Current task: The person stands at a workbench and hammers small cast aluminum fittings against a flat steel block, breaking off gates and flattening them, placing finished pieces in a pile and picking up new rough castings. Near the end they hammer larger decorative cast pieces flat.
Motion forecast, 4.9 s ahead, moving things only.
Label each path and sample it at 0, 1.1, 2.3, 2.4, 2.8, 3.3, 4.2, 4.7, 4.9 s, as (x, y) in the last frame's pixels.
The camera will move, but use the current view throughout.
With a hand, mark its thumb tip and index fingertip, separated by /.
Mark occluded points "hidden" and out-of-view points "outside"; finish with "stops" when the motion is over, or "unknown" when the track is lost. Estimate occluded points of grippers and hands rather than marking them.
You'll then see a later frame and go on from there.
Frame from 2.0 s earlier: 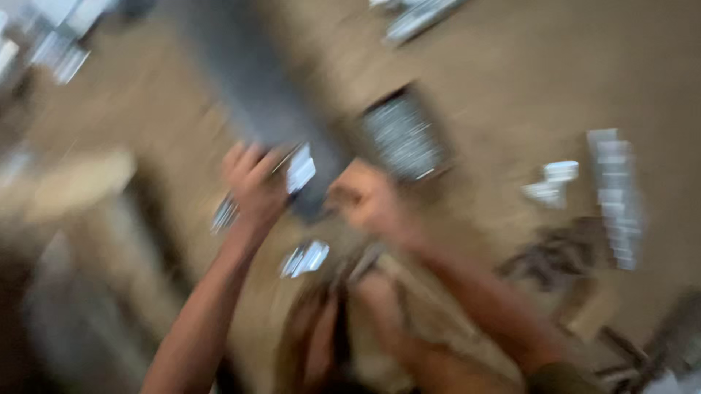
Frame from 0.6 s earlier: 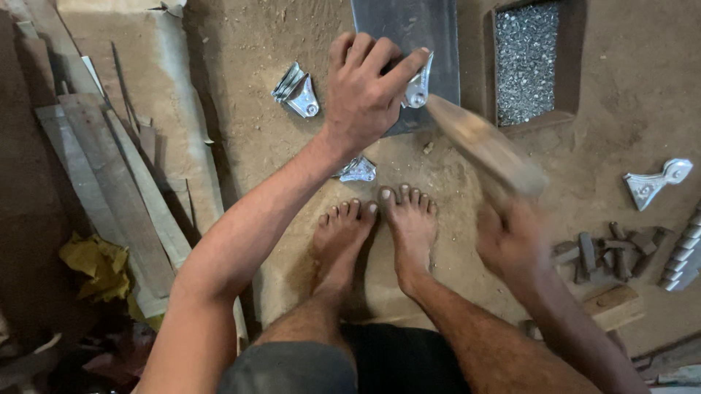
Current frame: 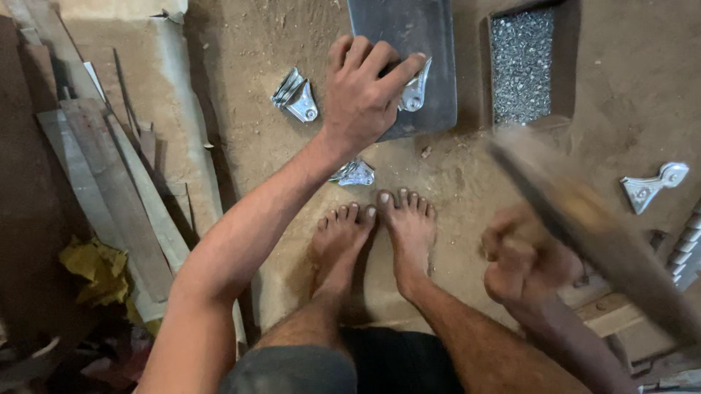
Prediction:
wooden-handled hammer: (575, 230) (444, 221) (460, 149) (481, 171) (486, 175) (447, 134) (447, 213) (451, 220) (451, 220)
shiny triangular metal fitting: (414, 88) (393, 79) (412, 98) (411, 99) (407, 93) (404, 79) (359, 173) stops
shiny triangular metal fitting: (302, 103) (302, 103) (302, 103) (302, 103) (302, 103) (302, 103) (302, 103) (308, 103) (323, 93)
left hand: (400, 80)/(420, 59) (390, 68)/(386, 43) (404, 91)/(416, 71) (402, 92)/(414, 70) (399, 79)/(409, 62) (398, 64)/(407, 48) (317, 136)/(314, 92) (291, 108)/(305, 85) (310, 108)/(310, 76)
right hand: (487, 213)/(503, 202) (410, 132)/(427, 124) (468, 199)/(484, 199) (474, 203)/(485, 197) (485, 200)/(514, 188) (449, 171)/(464, 174) (462, 208)/(459, 203) (408, 104)/(413, 87) (425, 124)/(439, 101)

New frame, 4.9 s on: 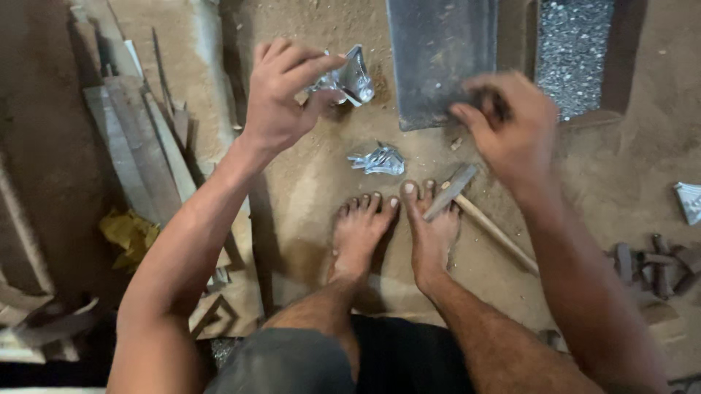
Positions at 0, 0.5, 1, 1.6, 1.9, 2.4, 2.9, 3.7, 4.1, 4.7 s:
wooden-handled hammer: (478, 217) (480, 217) (525, 156) (533, 165) (627, 224) (467, 220) (472, 213) (498, 201) (490, 135) (534, 180)
shiny triangular metal fitting: (353, 79) (437, 50) (440, 68) (441, 68) (440, 63) (436, 55) (426, 57) (441, 78) (443, 73) (438, 64)
left hand: (339, 94)/(340, 60) (433, 43)/(434, 24) (427, 59)/(442, 36) (431, 55)/(443, 36) (433, 55)/(443, 34) (420, 48)/(417, 28) (422, 44)/(420, 26) (424, 65)/(443, 45) (427, 69)/(444, 44) (429, 53)/(439, 34)
right hand: (458, 114)/(474, 91) (487, 241)/(498, 224) (512, 190)/(520, 178) (517, 194)/(537, 182) (521, 193)/(541, 188) (495, 210)/(495, 207) (456, 125)/(464, 116) (502, 238)/(520, 216) (501, 190)/(516, 194) (499, 198)/(518, 195)

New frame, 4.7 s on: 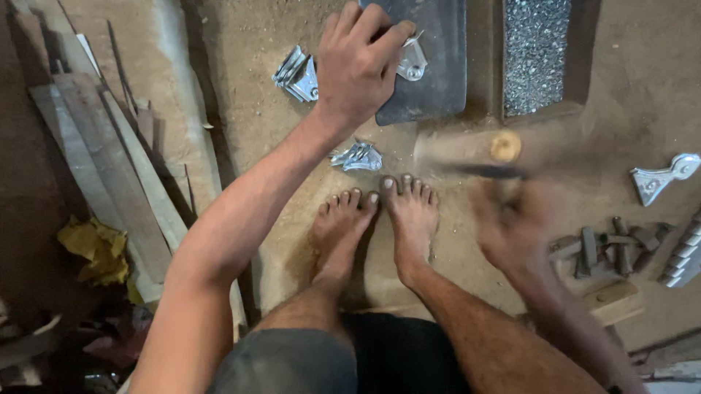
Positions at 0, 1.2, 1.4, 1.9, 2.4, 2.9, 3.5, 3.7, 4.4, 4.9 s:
wooden-handled hammer: (506, 170) (443, 211) stops
shiny triangular metal fitting: (411, 58) (367, 160) (362, 160) (362, 160) (362, 160) hidden hidden hidden hidden hidden
shiny triangular metal fitting: hidden (306, 81) (306, 81) (312, 83) (340, 93) (380, 161) (377, 182) (377, 180) (390, 104) (402, 29)
left hand: (402, 47)/(410, 28) (372, 168)/(360, 151) (334, 124)/(328, 87) (304, 93)/(308, 60) (333, 122)/(323, 78) (381, 202)/(386, 146) (381, 211)/(396, 172) (378, 206)/(392, 171) (337, 117)/(347, 84) (399, 72)/(426, 8)
right hand: (474, 188)/(492, 184) (509, 98)/(523, 67) (509, 90)/(513, 80) (560, 76)/(554, 75) (423, 94)/(429, 71) (388, 190)/(382, 165) (390, 197)/(377, 176) (392, 195)/(381, 177) (412, 170)/(415, 146) (442, 221)/(452, 214)

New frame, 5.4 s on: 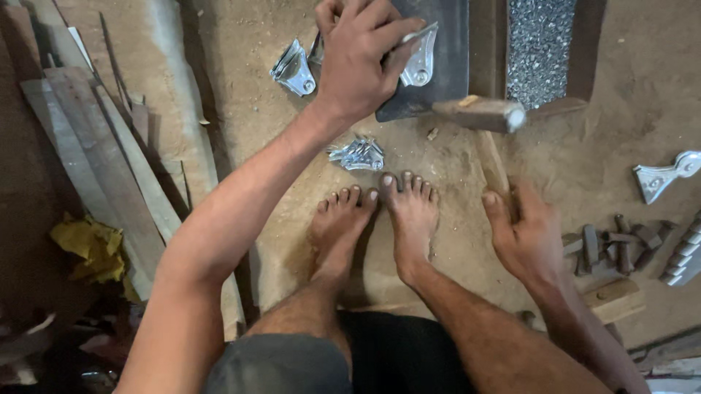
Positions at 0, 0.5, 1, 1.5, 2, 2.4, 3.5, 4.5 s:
wooden-handled hammer: (489, 148) (498, 133) (481, 143) (491, 144) (467, 117) (441, 209) (447, 203) (502, 160)
left hand: (415, 46)/(417, 27) (407, 51)/(423, 23) (405, 54)/(422, 24) (406, 52)/(423, 22) (413, 44)/(428, 15) (383, 42)/(397, 22) (415, 59)/(422, 36) (407, 50)/(422, 27)
right hand: (490, 197)/(500, 188) (491, 176)/(499, 176) (483, 178)/(490, 177) (483, 172)/(503, 177) (470, 167)/(484, 171) (484, 193)/(480, 189) (455, 232)/(465, 217) (498, 190)/(518, 185)

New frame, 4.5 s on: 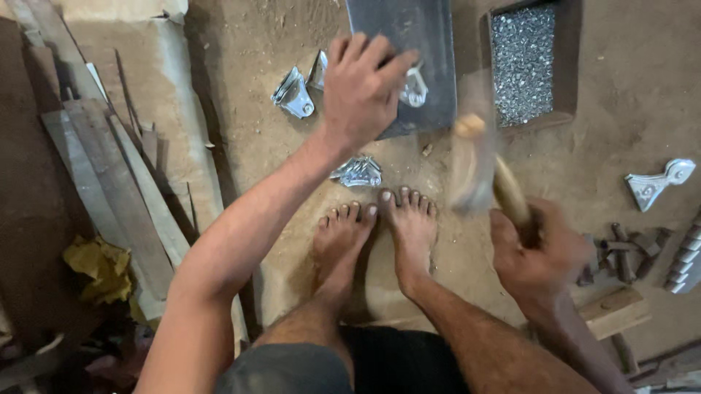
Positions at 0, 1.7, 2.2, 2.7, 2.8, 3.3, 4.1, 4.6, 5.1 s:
wooden-handled hammer: (495, 173) (447, 222) (447, 222) (464, 203) (483, 193) (499, 174) (446, 129) (444, 216) (444, 216)
shiny triangular metal fitting: (413, 85) (364, 174) stops
shiny triangular metal fitting: (319, 71) (328, 61) (398, 62) (409, 84) (410, 83) (413, 83) (409, 73) (385, 71) (394, 66)
left hand: (400, 72)/(412, 52) (319, 49)/(312, 44) (400, 49)/(401, 33) (410, 67)/(412, 51) (406, 72)/(412, 52) (405, 77)/(416, 51) (407, 66)/(415, 41) (369, 64)/(392, 41) (391, 57)/(388, 34)
right hand: (493, 202)/(512, 196) (550, 87)/(546, 86) (449, 152)/(456, 139) (477, 249)/(487, 233) (484, 240)/(493, 228) (480, 200)/(488, 203) (463, 186)/(472, 182) (480, 196)/(479, 189) (417, 119)/(426, 96)

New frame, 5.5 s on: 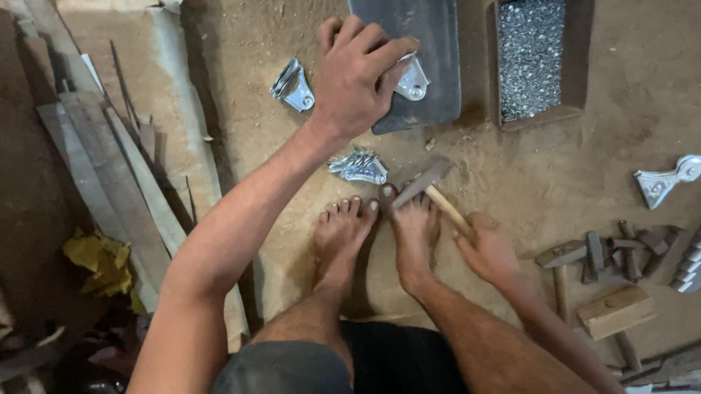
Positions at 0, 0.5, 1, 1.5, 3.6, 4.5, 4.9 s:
wooden-handled hammer: (448, 209) (484, 153) (485, 147) (509, 144) (464, 214) (491, 147) (470, 142)
shiny triangular metal fitting: (411, 79) (414, 82) (413, 79) (410, 67) (368, 168) stops
shiny triangular metal fitting: (295, 88) (295, 88) (295, 88) (295, 88) (406, 54) (408, 77) (409, 76)
left hand: (406, 66)/(413, 46) (402, 72)/(420, 49) (402, 64)/(415, 46) (401, 52)/(411, 36) (405, 44)/(404, 23) (396, 68)/(405, 51) (396, 68)/(410, 47)
right hand: (455, 235)/(466, 216) (488, 198)/(499, 199) (489, 195)/(500, 191) (473, 180)/(481, 182) (470, 241)/(480, 221) (489, 191)/(497, 181) (477, 187)/(486, 189)

